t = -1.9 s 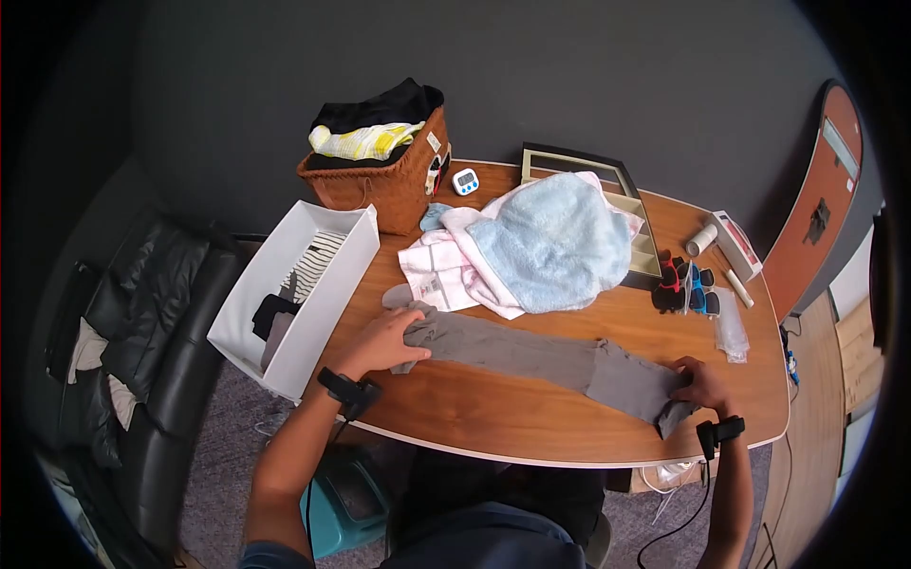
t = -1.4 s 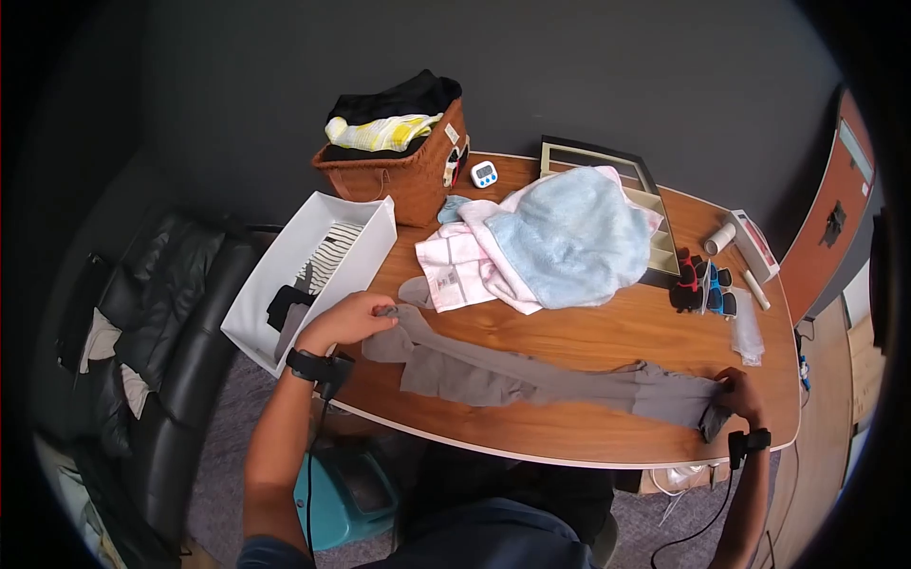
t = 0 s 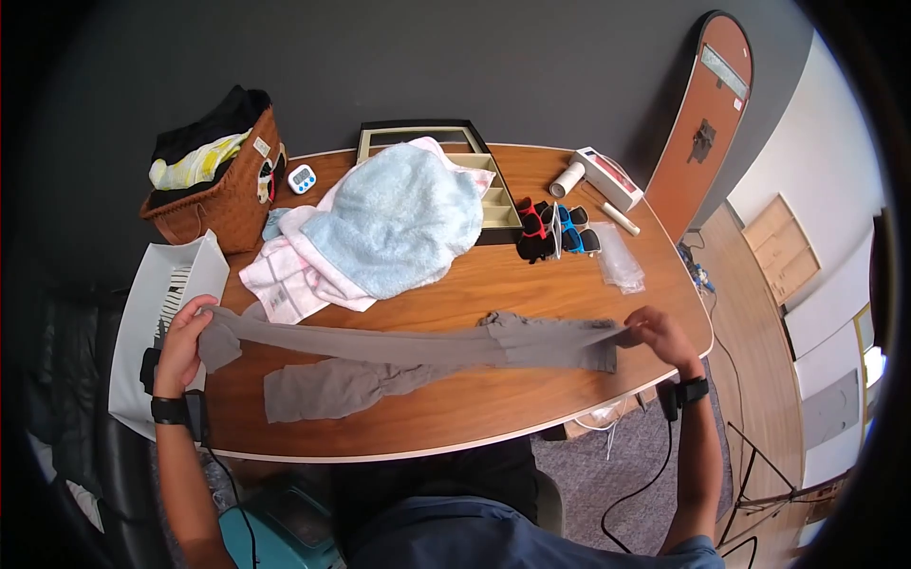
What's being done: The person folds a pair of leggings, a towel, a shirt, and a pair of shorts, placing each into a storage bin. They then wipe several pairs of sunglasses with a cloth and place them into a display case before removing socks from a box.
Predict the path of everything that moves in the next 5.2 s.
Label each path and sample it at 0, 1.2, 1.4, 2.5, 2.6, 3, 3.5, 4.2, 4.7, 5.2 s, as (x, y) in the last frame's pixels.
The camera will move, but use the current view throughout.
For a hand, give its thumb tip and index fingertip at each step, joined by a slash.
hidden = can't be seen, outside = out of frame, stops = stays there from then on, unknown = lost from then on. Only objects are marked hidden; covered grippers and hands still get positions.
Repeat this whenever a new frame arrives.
grey leggings: (434, 351) (454, 370) (453, 377) (447, 385) (448, 385) (469, 384) (470, 384) (453, 381) (437, 318) (445, 321)
left hand: (209, 311)/(218, 302) (261, 359)/(258, 351) (257, 370)/(252, 360) (235, 384)/(236, 371) (242, 383)/(239, 368) (240, 386)/(235, 366) (236, 383)/(226, 362) (266, 302)/(262, 291) (257, 301)/(261, 292) (276, 313)/(275, 299)
right hand: (634, 331)/(631, 328) (637, 327)/(639, 308) (645, 334)/(648, 312) (655, 330)/(657, 312) (653, 329)/(655, 313) (659, 332)/(661, 317) (659, 332)/(664, 312) (623, 297)/(634, 274) (631, 293)/(632, 289) (617, 290)/(616, 290)

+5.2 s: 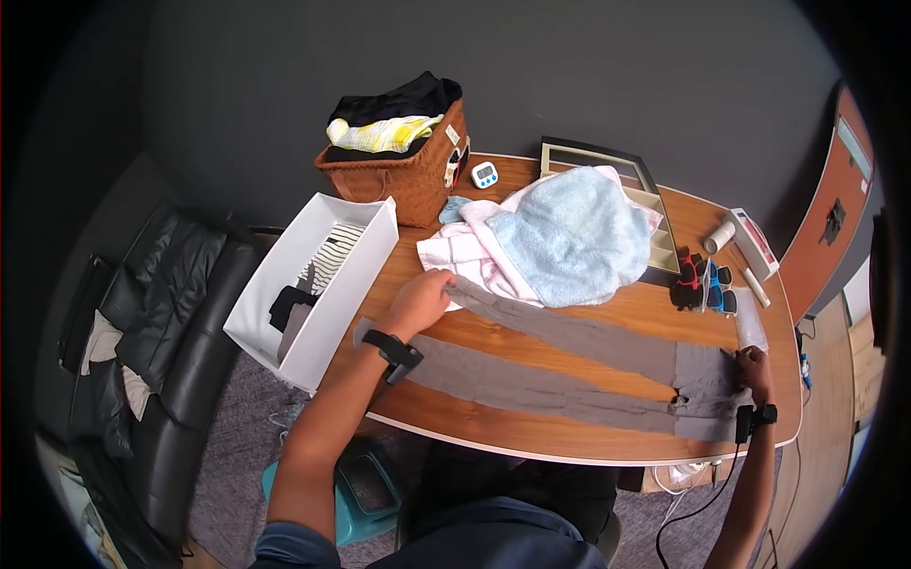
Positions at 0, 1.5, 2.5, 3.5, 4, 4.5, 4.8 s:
grey leggings: (598, 343) (573, 391) (599, 404) (615, 394) (573, 388) (516, 384) (508, 381)
left hand: (447, 292)/(448, 279) (359, 323)/(363, 321) (383, 344)/(379, 335) (605, 377)/(618, 381) (551, 353)/(563, 346) (438, 333)/(444, 331) (419, 344)/(409, 325)
right hand: (740, 356)/(739, 356) (777, 413)/(774, 414) (754, 416)/(759, 415) (639, 410)/(640, 358) (609, 413)/(595, 390) (625, 403)/(626, 398) (613, 394)/(623, 373)

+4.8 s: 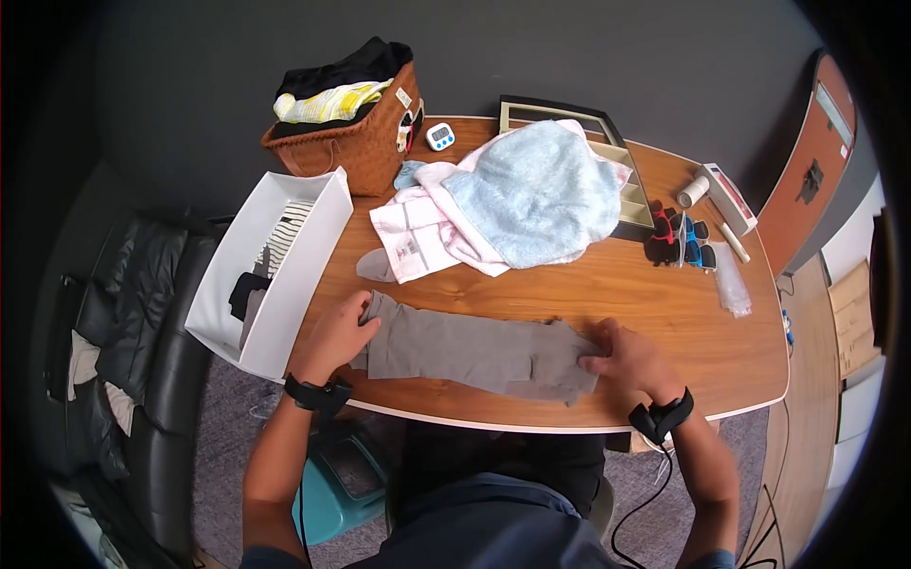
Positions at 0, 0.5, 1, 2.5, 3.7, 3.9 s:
grey leggings: (477, 351) (542, 349) (493, 353) (482, 365) (219, 311) (225, 315)
left hand: (379, 319)/(368, 300) (431, 345)/(421, 314) (404, 325)/(402, 313) (471, 358)/(460, 323) (214, 306)/(208, 289) (222, 309)/(215, 291)
right hand: (592, 358)/(601, 334) (664, 311)/(662, 284) (522, 318)/(510, 289) (501, 358)/(501, 343) (479, 347)/(473, 331) (478, 347)/(473, 333)

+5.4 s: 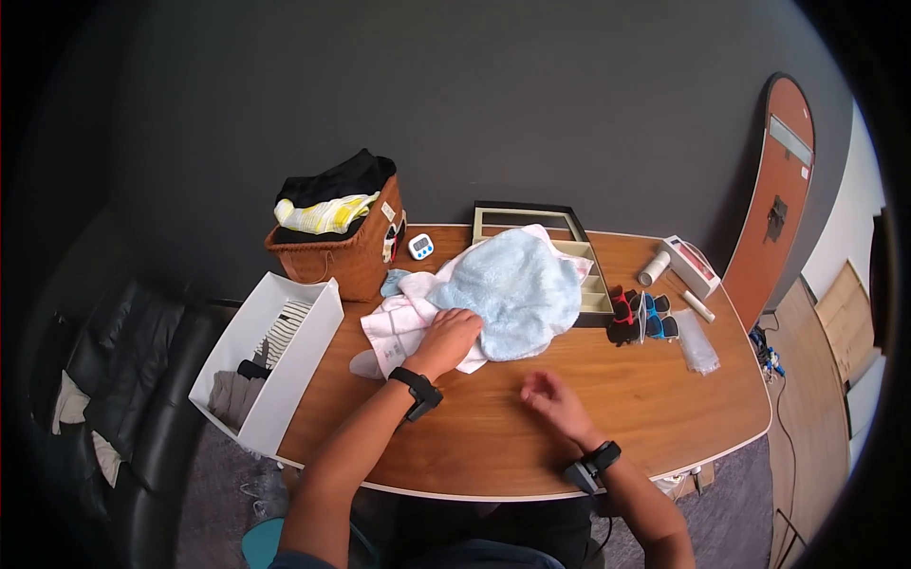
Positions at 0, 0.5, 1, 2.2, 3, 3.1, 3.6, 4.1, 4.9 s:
light blue towel: (515, 293) (535, 335) (546, 306) (506, 426) (505, 403) (505, 403) (512, 406) (511, 408) (509, 438)
left hand: (478, 330)/(480, 326) (530, 339)/(526, 316) (449, 275)/(462, 263) (426, 472)/(437, 466) (426, 431)/(418, 404) (433, 431)/(428, 409) (438, 420)/(442, 416) (434, 445)/(440, 430) (444, 410)/(438, 386)
right hand: (524, 395)/(525, 374) (561, 336)/(554, 325) (633, 297)/(625, 279) (610, 477)/(603, 471) (584, 427)/(595, 403) (583, 426)/(590, 405) (598, 435)/(595, 430) (593, 451)/(593, 438) (578, 415)/(589, 390)

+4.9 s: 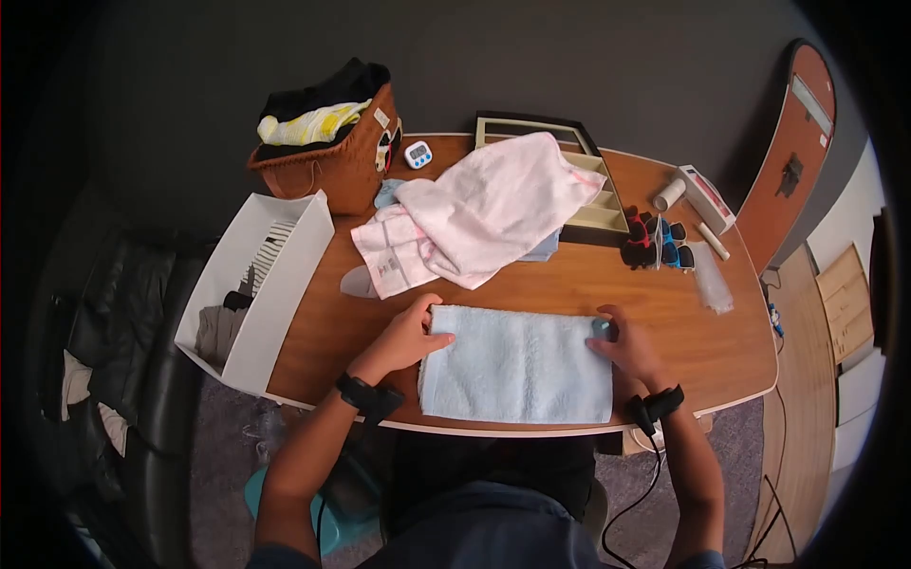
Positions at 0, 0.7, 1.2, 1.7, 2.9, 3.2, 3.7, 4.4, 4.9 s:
light blue towel: (518, 366) (537, 364) (571, 363) (559, 354) (255, 237) (264, 247) (244, 257) stops
pink striped towel: (481, 213) (481, 213) (481, 213) (481, 213) (481, 213) (481, 213) (481, 213) (521, 227) (539, 308)
left hand: (446, 332)/(438, 305) (503, 335)/(506, 319) (545, 330)/(538, 313) (537, 353)/(545, 341) (244, 235)/(239, 222) (251, 245)/(246, 230) (323, 194)/(329, 184) (492, 268)/(502, 253) (478, 272)/(479, 278)
right hand: (593, 342)/(604, 315) (602, 335)/(608, 309) (600, 326)/(608, 309) (588, 343)/(591, 316) (516, 342)/(513, 330) (515, 342)/(510, 332) (517, 335)/(506, 333) (560, 259)/(532, 260) (600, 289)/(578, 279)

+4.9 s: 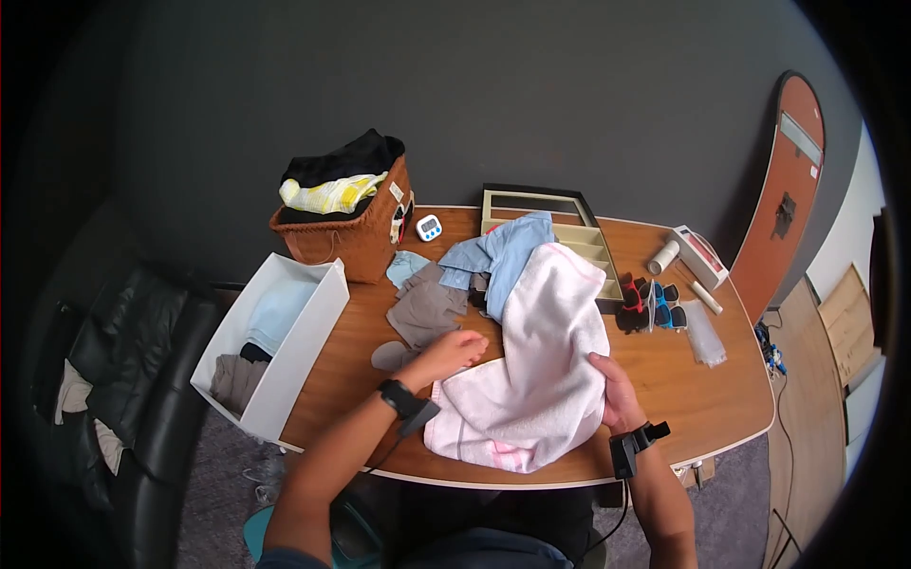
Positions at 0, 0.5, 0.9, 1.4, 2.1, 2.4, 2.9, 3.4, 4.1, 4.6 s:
pink striped towel: (538, 373) (561, 381) (551, 383) (548, 319) (534, 304) (538, 313) (531, 296) (524, 362) (519, 418) (513, 417)
left hand: (482, 342)/(483, 347) (526, 362)/(523, 367) (504, 375)/(504, 374) (449, 188)/(455, 174) (417, 237)/(418, 216) (420, 240)/(419, 227) (388, 208)/(388, 206) (427, 233)/(421, 233) (424, 450)/(422, 435) (444, 378)/(434, 366)
right hand: (592, 356)/(572, 347) (629, 357)/(610, 341) (627, 392)/(622, 370) (724, 276)/(717, 260) (693, 289)/(696, 267) (693, 282)/(695, 265) (730, 280)/(729, 275) (667, 267)/(659, 265) (614, 465)/(608, 451) (594, 391)/(602, 373)

